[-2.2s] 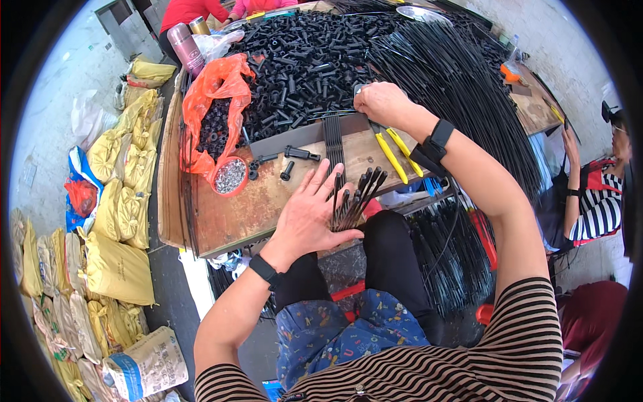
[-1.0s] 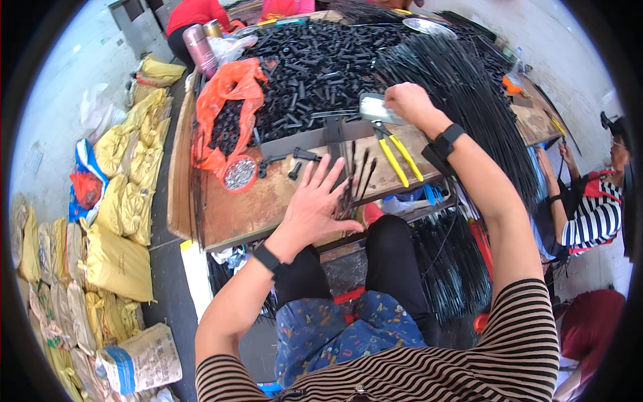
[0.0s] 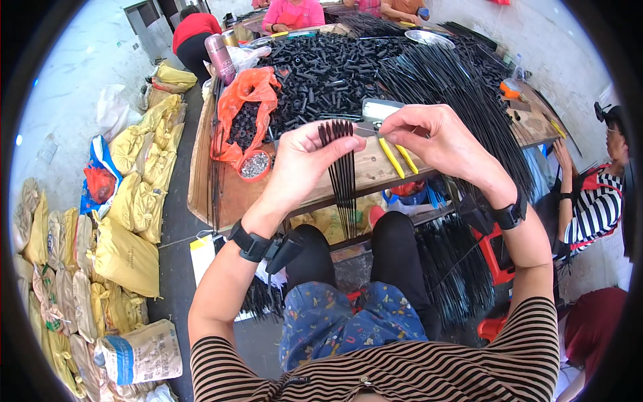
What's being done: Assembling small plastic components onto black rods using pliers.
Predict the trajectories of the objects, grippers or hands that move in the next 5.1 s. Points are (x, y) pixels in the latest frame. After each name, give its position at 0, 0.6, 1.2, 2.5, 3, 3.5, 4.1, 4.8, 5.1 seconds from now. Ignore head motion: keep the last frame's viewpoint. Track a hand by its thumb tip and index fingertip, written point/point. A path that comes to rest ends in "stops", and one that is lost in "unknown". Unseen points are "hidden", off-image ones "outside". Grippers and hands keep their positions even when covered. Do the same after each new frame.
bundle of thin black rods: (343, 176) (343, 175) (343, 173) (349, 176) (328, 153) (241, 117) (337, 269) (320, 220) (337, 210)
thin metal wire: (366, 129) (363, 125) (354, 120) (345, 135) (297, 107) hidden hidden hidden hidden
left hand: (352, 144)/(358, 133) (350, 133)/(357, 122) (350, 133)/(357, 121) (363, 189)/(367, 181) (341, 181)/(350, 180) (184, 67)/(205, 67) (295, 222)/(278, 189) (326, 227)/(318, 246) (357, 208)/(351, 223)
right hand: (395, 139)/(387, 132) (392, 132)/(384, 126) (395, 122)/(387, 115) (377, 116)/(368, 105) (354, 135)/(337, 127) (335, 146)/(329, 142) (355, 290)/(357, 289) (347, 239)/(332, 230) (355, 171)/(339, 180)

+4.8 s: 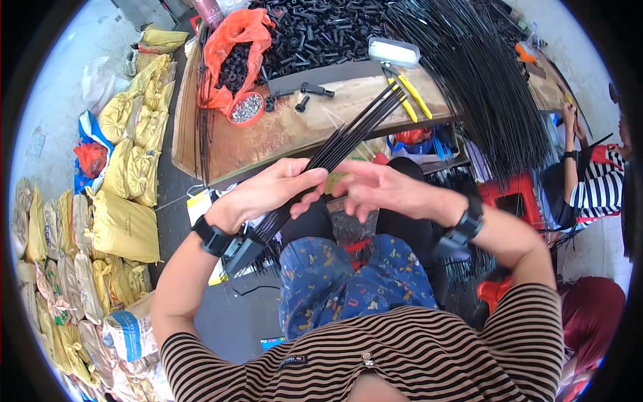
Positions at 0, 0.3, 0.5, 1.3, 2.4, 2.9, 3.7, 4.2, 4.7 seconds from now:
bundle of thin black rods: (321, 166) (341, 154) (383, 113) (329, 172) (352, 206) (382, 187) (367, 188) (363, 189) (358, 186)
long black plastic sleeve: (316, 90) (316, 90) (316, 90) (316, 90) (316, 90) (316, 90) (323, 98) (311, 106) (297, 114)
short black plastic tube: (302, 104) (302, 104) (302, 104) (302, 104) (302, 104) (302, 104) hidden hidden (317, 109)
left hand: (329, 174)/(320, 195) (365, 151)/(357, 169) (371, 89)/(353, 98) (328, 69)/(336, 81) (334, 266)/(342, 246) (301, 214)/(301, 200) (314, 102)/(321, 91) (311, 112)/(303, 104) (318, 116)/(317, 106)
right hand: (352, 187)/(334, 177) (362, 110)/(343, 120) (444, 46)/(429, 53) (303, 153)/(310, 170) (328, 160)/(324, 178) (337, 155)/(330, 168) (350, 151)/(346, 158) (344, 155)/(344, 160) (336, 158)/(332, 169)

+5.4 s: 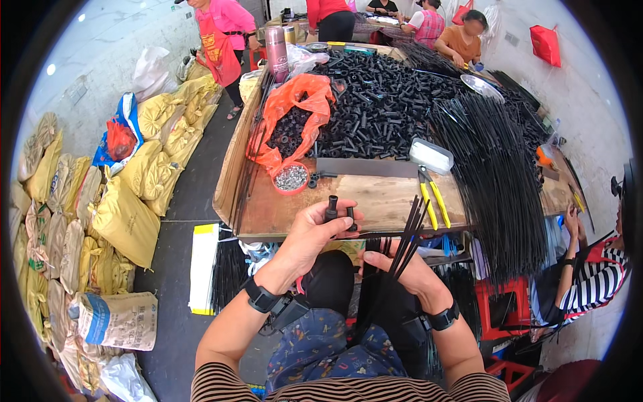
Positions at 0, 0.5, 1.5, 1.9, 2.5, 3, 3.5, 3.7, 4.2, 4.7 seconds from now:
bundle of thin black rods: (377, 276) (377, 275) (374, 272) (374, 279) (374, 277) (372, 280) (370, 280) (364, 280) (361, 280) (356, 280)
long black plastic sleeve: (332, 209) (334, 210) (333, 224) (330, 227) (332, 236) stops
short black plastic tube: (351, 218) (354, 223) (361, 226) (358, 226) (360, 226) (359, 227) (356, 226) (354, 226) (353, 227) (362, 233)
left hand: (347, 218)/(353, 205) (353, 220)/(358, 209) (347, 225)/(359, 213) (348, 235)/(357, 214) (353, 243)/(358, 220) (353, 250)/(355, 227) (353, 241)/(353, 227) (349, 240)/(350, 226) (349, 242)/(348, 228) (351, 246)/(356, 237)

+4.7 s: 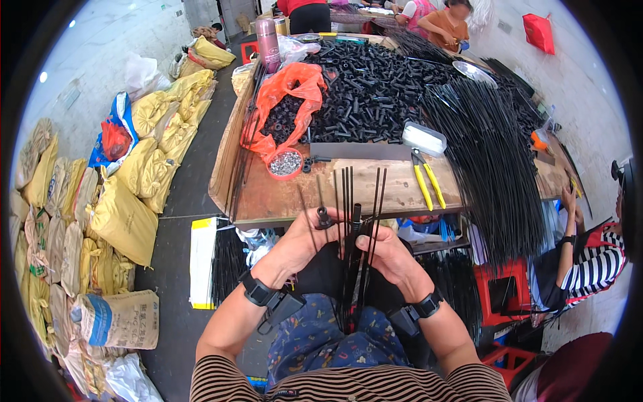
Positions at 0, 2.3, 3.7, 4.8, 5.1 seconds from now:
bundle of thin black rods: (353, 261) (363, 278) (360, 275) stops
long black plastic sleeve: (323, 218) (349, 204) (342, 208) stops
left hand: (346, 226)/(351, 218) (350, 213)/(359, 190) (350, 236)/(350, 220) (353, 234)/(343, 208) (355, 234)/(341, 207)

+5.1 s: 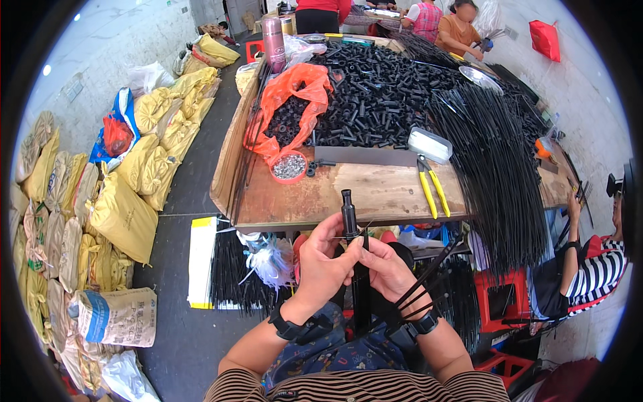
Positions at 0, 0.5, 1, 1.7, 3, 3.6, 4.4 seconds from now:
bundle of thin black rods: (361, 283) (360, 279) (351, 270) (347, 269) (344, 262) stops
thin metal wire: (360, 232) (360, 227) (359, 223) (357, 217) stops
long black plastic sleeve: (349, 213) (353, 207) (359, 196) (351, 190) (348, 185) (345, 186) (345, 190)
left hand: (359, 241)/(346, 213) (348, 242)/(346, 213) (357, 218)/(359, 216) (348, 207)/(361, 213) (346, 203)/(356, 207) (339, 201)/(354, 207) (338, 205)/(355, 209)
right hand: (362, 251)/(346, 248) (363, 243)/(350, 235) (354, 235)/(358, 213) (353, 232)/(348, 229) (347, 226)/(348, 224) (342, 229)/(342, 216) (345, 228)/(346, 225)

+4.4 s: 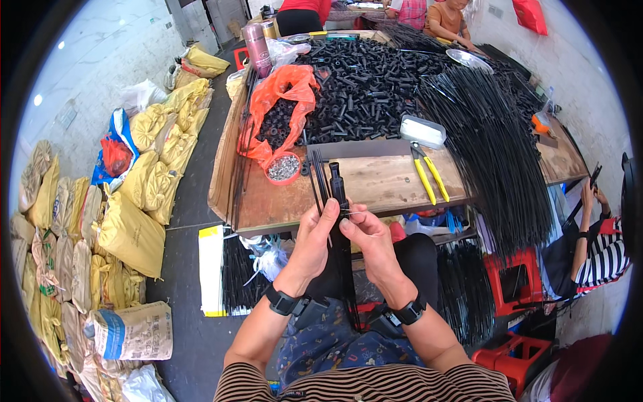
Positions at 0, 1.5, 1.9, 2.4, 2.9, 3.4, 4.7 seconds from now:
thin metal wire: (351, 212) (358, 208) (354, 214) (358, 216) (366, 216) (355, 207) (352, 209)
long black plastic sleeve: (338, 185) (347, 181) (341, 181) (346, 182) (356, 185) (343, 180) (332, 175)
yellow-handled pliers: (427, 172) (427, 172) (427, 172) (427, 172) (427, 172) (427, 172) (376, 232)
left hand: (332, 200)/(350, 203) (346, 196)/(357, 200) (343, 198)/(353, 201) (346, 197)/(356, 203) (353, 201)/(369, 212) (341, 194)/(357, 202) (334, 186)/(352, 196)
right hand: (342, 223)/(342, 220) (357, 219)/(361, 212) (363, 221)/(360, 221) (367, 227)/(366, 222) (376, 216)/(373, 218) (363, 218)/(361, 221) (376, 243)/(377, 212)

